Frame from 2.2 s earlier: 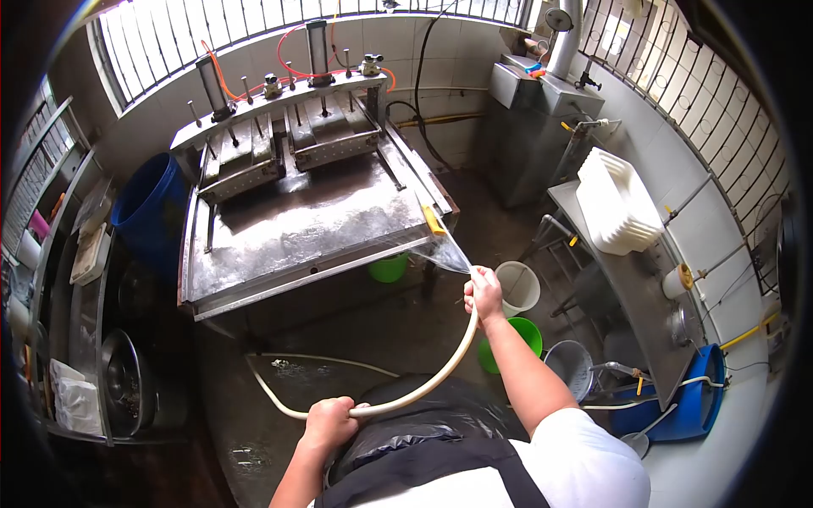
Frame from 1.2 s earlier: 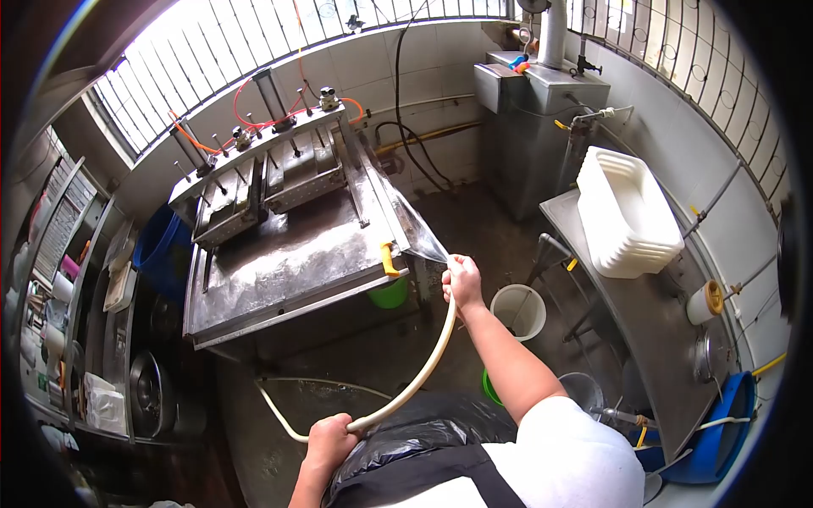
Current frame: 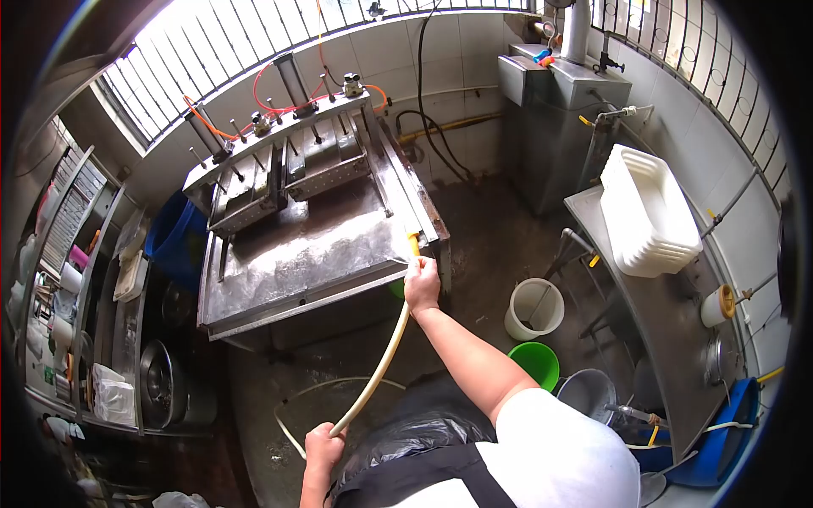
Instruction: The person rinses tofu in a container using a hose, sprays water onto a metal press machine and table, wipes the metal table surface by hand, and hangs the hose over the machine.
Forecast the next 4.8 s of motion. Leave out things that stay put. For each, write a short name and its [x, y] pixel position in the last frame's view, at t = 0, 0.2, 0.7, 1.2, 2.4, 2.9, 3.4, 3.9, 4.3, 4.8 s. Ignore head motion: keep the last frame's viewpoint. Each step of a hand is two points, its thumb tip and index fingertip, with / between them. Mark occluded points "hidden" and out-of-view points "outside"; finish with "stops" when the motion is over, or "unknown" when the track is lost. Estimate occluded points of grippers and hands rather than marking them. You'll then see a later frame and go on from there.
cream rubber water hose: [380, 372] [378, 371] [382, 375] [370, 375] [398, 369] [476, 333] [459, 314] [455, 282] [480, 248] [502, 228]
left hand: [345, 427]/[338, 438] [343, 429]/[336, 440] [346, 431]/[339, 441] [342, 431]/[337, 441] [359, 425]/[348, 436] [427, 409]/[420, 407] [402, 381]/[395, 385] [394, 342]/[389, 344] [437, 304]/[428, 308] [474, 281]/[463, 290]
right hand: [415, 260]/[416, 261] [411, 260]/[413, 260] [416, 262]/[417, 262] [405, 261]/[408, 262] [433, 247]/[433, 248] [489, 210]/[485, 213] [473, 207]/[468, 208] [461, 178]/[460, 183] [476, 162]/[474, 165] [490, 153]/[487, 156]

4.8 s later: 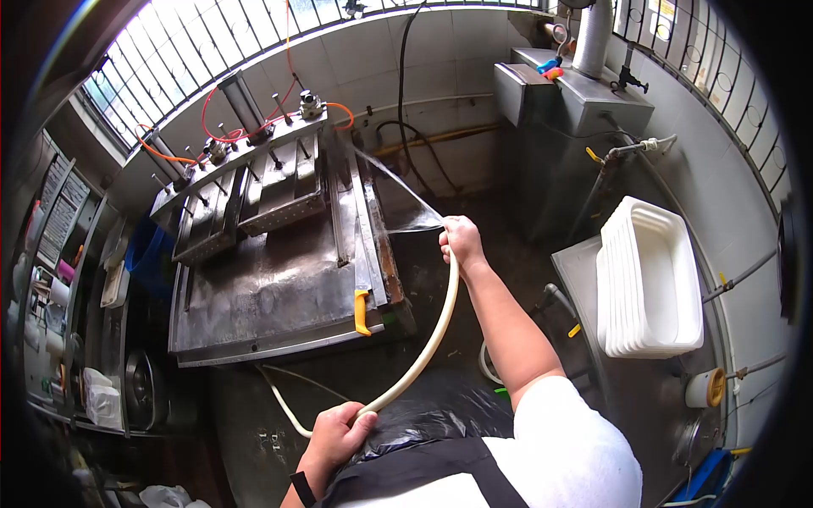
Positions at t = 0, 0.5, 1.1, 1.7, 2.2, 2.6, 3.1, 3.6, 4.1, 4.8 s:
cream rubber water hose: [433, 342] [440, 351] [410, 387] stops
left hand: [376, 416]/[369, 416] [381, 426]/[374, 424] [347, 452]/[343, 450] [340, 456]/[337, 452] [340, 452]/[336, 451] [342, 448]/[338, 448] [345, 450]/[340, 448] stops
right hand: [446, 221]/[443, 222] [450, 230]/[446, 231] [435, 257]/[432, 256] [435, 258]/[431, 258] [443, 266]/[439, 264] [458, 277]/[453, 274] [454, 281]/[450, 279] [441, 269]/[437, 268] [432, 262]/[428, 262] [431, 264]/[428, 262]

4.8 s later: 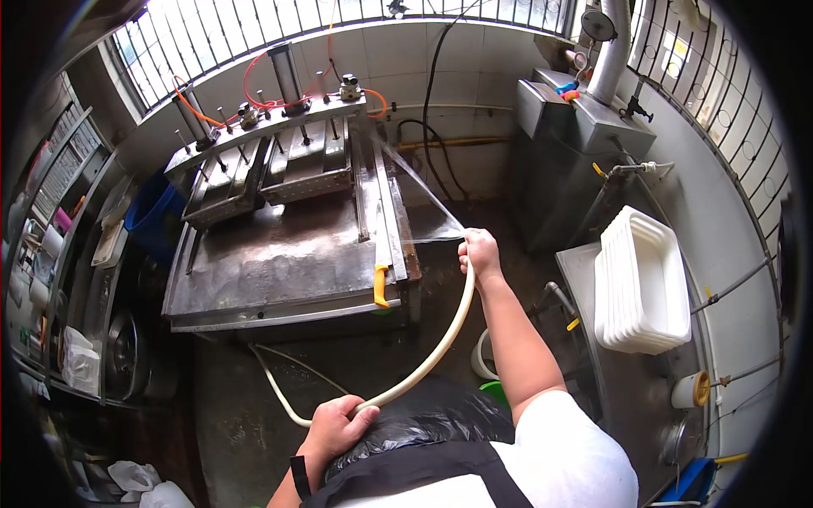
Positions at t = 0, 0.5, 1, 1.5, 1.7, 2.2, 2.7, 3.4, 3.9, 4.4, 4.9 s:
cream rubber water hose: [442, 347] [443, 345] [443, 344] [447, 344] [449, 341] [447, 341] [443, 347] [449, 349] [412, 356] [356, 356] [376, 349]
left hand: [377, 412]/[367, 411] [378, 410]/[369, 410] [376, 409]/[368, 408] [374, 410]/[365, 408] [374, 410]/[364, 410] [373, 412]/[364, 413] [377, 412]/[369, 411] [384, 413]/[374, 413] [349, 413]/[340, 418] [311, 418]/[313, 428] [324, 411]/[320, 422]
right hand: [468, 234]/[463, 233] [469, 235]/[465, 234] [469, 234]/[463, 234] [470, 233]/[464, 231] [471, 231]/[465, 230] [469, 230]/[462, 230] [472, 234]/[468, 234] [478, 236]/[474, 235] [447, 249]/[443, 249] [396, 247]/[399, 247] [416, 240]/[415, 240]

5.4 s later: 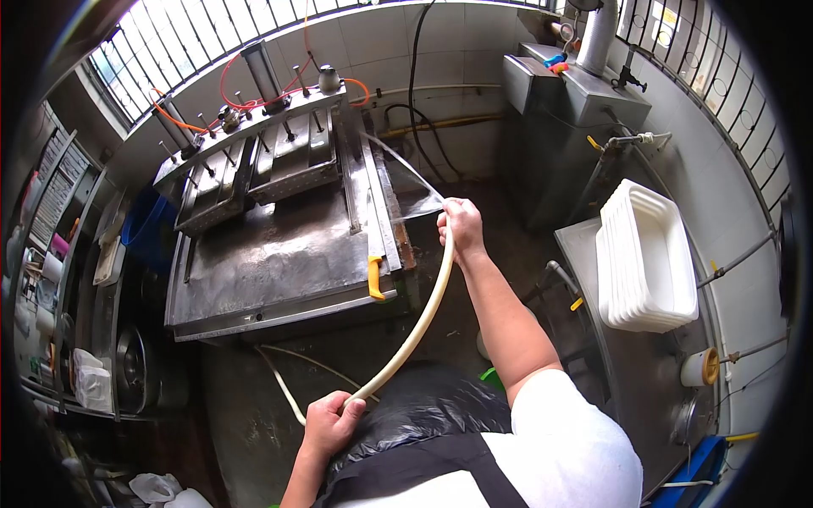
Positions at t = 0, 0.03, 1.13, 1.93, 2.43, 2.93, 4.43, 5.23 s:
cream rubber water hose: [422, 324] [423, 324] [429, 331] [435, 332] [434, 332] [408, 335] [328, 342] [383, 318]
left hand: [364, 400]/[354, 409] [364, 400]/[355, 408] [369, 402]/[360, 410] [372, 404]/[364, 409] [372, 404]/[363, 408] [350, 404]/[342, 410] [304, 412]/[312, 424] [340, 396]/[336, 409]
right hand: [446, 204]/[444, 205] [447, 204]/[445, 205] [456, 206]/[452, 207] [462, 208]/[459, 209] [458, 210]/[455, 211] [436, 222]/[433, 223] [357, 224]/[363, 222] [406, 192]/[405, 192]

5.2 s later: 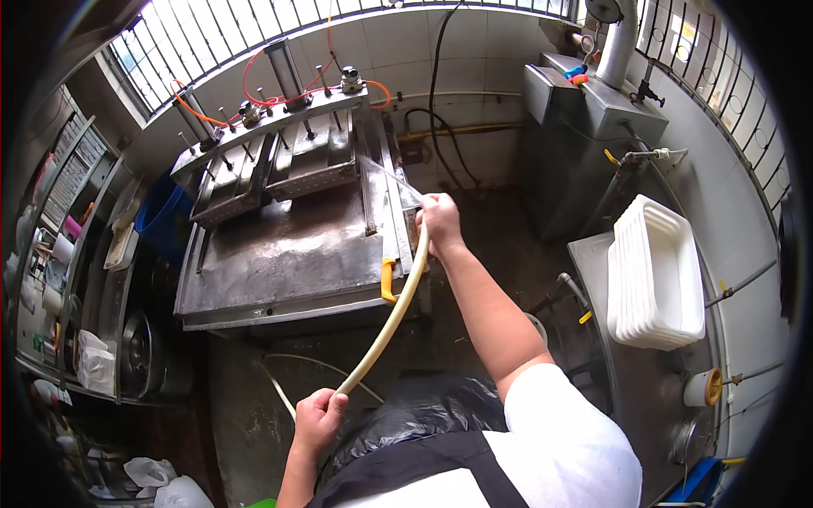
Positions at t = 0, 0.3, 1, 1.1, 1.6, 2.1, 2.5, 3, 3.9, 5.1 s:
cream rubber water hose: [394, 320] [431, 311] [450, 322] [452, 324] [450, 338] [461, 351] [467, 347] [475, 341] [473, 328] [422, 337]
left hand: [346, 394]/[342, 407] [379, 385]/[370, 396] [394, 385]/[381, 393] [394, 384]/[381, 392] [397, 384]/[382, 394] [406, 385]/[391, 394] [416, 380]/[399, 389] [432, 371]/[414, 381] [433, 363]/[417, 375] [361, 400]/[356, 405]
right hand: [424, 197]/[423, 197] [464, 187]/[462, 188] [492, 225]/[489, 225] [496, 230]/[493, 229] [494, 264]/[490, 270] [510, 287]/[506, 286] [514, 284]/[510, 284] [504, 275]/[502, 277] [498, 260]/[497, 263] [422, 244]/[421, 249]

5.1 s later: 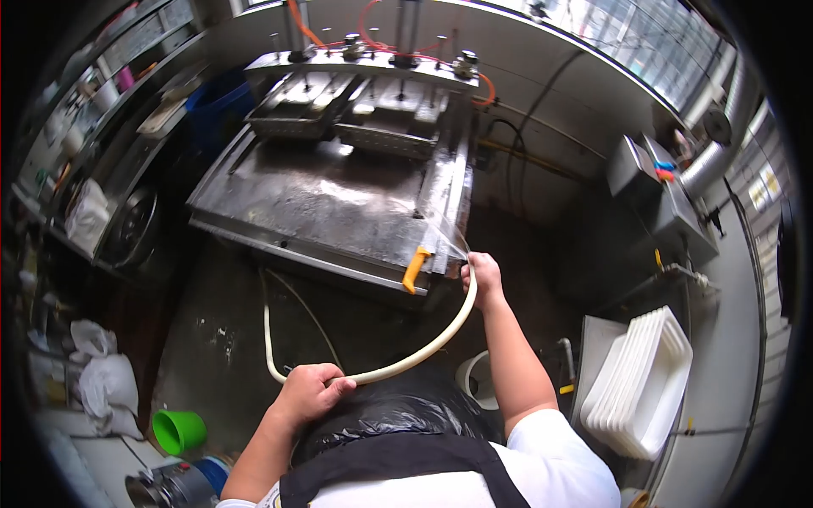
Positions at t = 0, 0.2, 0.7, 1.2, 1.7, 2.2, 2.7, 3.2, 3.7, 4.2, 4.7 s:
cream rubber water hose: [434, 345] [398, 357] [368, 331] [328, 359] [272, 348] [262, 326] [300, 320] [305, 340] [289, 338] [315, 369] [263, 358]
left hand: [353, 383]/[342, 383] [322, 387]/[312, 391] [282, 389]/[281, 391] [242, 395]/[240, 390] [216, 398]/[217, 395] [215, 390]/[218, 390] [227, 375]/[229, 375] [235, 381]/[236, 375] [222, 389]/[225, 390] [230, 398]/[229, 395] [216, 401]/[217, 397]
right hand: [470, 256]/[466, 259] [425, 271]/[423, 275] [427, 208]/[425, 205] [433, 232]/[431, 229] [322, 202]/[326, 202] [298, 190]/[301, 189] [391, 186]/[394, 183] [406, 187]/[408, 183] [341, 218]/[343, 219] [388, 294]/[387, 298] [299, 274]/[302, 274]

